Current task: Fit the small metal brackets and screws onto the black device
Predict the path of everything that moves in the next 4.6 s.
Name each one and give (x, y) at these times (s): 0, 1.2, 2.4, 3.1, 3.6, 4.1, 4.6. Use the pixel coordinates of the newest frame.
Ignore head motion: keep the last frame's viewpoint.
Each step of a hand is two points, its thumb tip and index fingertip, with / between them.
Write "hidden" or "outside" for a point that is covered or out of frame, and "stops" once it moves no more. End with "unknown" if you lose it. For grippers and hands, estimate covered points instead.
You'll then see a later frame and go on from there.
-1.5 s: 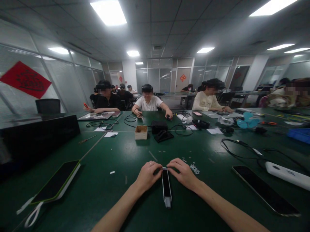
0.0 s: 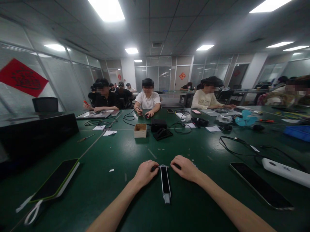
right hand: (173, 165)/(171, 166) (182, 157)/(181, 159) (171, 168)/(169, 167) (170, 168)/(169, 167) (170, 168)/(168, 166) (194, 156)/(192, 157) (194, 163)/(192, 161)

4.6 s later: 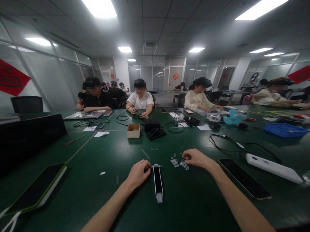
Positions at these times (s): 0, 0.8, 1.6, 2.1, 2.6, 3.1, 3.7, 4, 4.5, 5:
small metal screw: (184, 159) (184, 158) (157, 167) (156, 166) hidden hidden hidden hidden hidden hidden
left hand: (149, 168)/(151, 168) (148, 170)/(151, 168) (156, 171)/(158, 168) (153, 170)/(156, 167) (148, 169)/(150, 169) (149, 168)/(152, 168) stops
right hand: (186, 162)/(184, 160) (184, 160)/(185, 162) (157, 168)/(156, 170) (159, 167)/(158, 169) (164, 168)/(162, 168) (164, 167)/(162, 168) (163, 167)/(162, 168) (163, 168)/(162, 168) (166, 164)/(165, 164) (183, 153)/(182, 154)

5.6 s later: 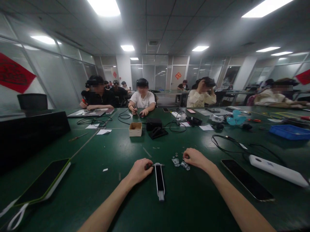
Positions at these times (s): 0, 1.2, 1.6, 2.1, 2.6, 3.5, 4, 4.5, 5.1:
small metal nut: hidden (181, 159) (178, 157) (175, 154) (163, 164) stops
right hand: (186, 159)/(185, 160) (182, 160)/(181, 161) (181, 162)/(182, 162) (176, 156)/(173, 155) (165, 166)/(162, 165) (164, 166)/(162, 165) stops

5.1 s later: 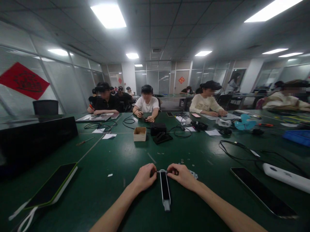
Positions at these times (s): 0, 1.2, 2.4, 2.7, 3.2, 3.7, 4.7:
right hand: (168, 174)/(167, 173) (168, 174)/(167, 172) (186, 160)/(182, 159) (185, 159)/(184, 160) (186, 159)/(184, 159) (182, 161)/(180, 161) (171, 171)/(170, 171)

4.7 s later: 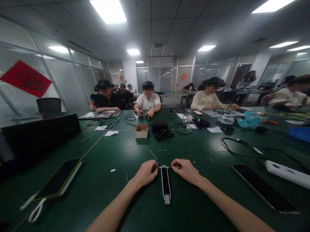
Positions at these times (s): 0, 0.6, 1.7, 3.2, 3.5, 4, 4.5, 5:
right hand: (172, 167)/(171, 167) (171, 170)/(170, 168) (172, 167)/(171, 163) (195, 159)/(194, 160) (193, 158)/(194, 161) (193, 157)/(195, 161) (193, 158)/(194, 158) (193, 158)/(194, 161)

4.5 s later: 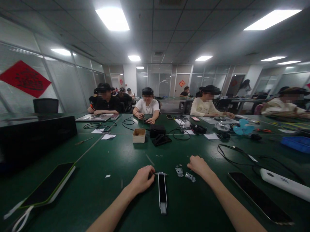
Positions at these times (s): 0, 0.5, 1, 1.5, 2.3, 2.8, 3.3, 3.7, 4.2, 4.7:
small metal nut: hidden hidden (188, 167) (173, 163) (167, 171) (168, 174) (167, 174) hidden hidden hidden
left hand: (154, 176)/(155, 175) (154, 175)/(155, 175) (155, 175)/(156, 174) (154, 170)/(155, 168) (154, 173)/(154, 174) (155, 174)/(156, 173) stops
right hand: (190, 164)/(191, 164) (190, 165)/(191, 167) (189, 167)/(191, 169) (175, 167)/(173, 163) (168, 173)/(166, 173) (170, 176)/(168, 176) (170, 176)/(168, 177) (180, 165)/(180, 166) (182, 174)/(181, 169) (180, 171)/(179, 172)

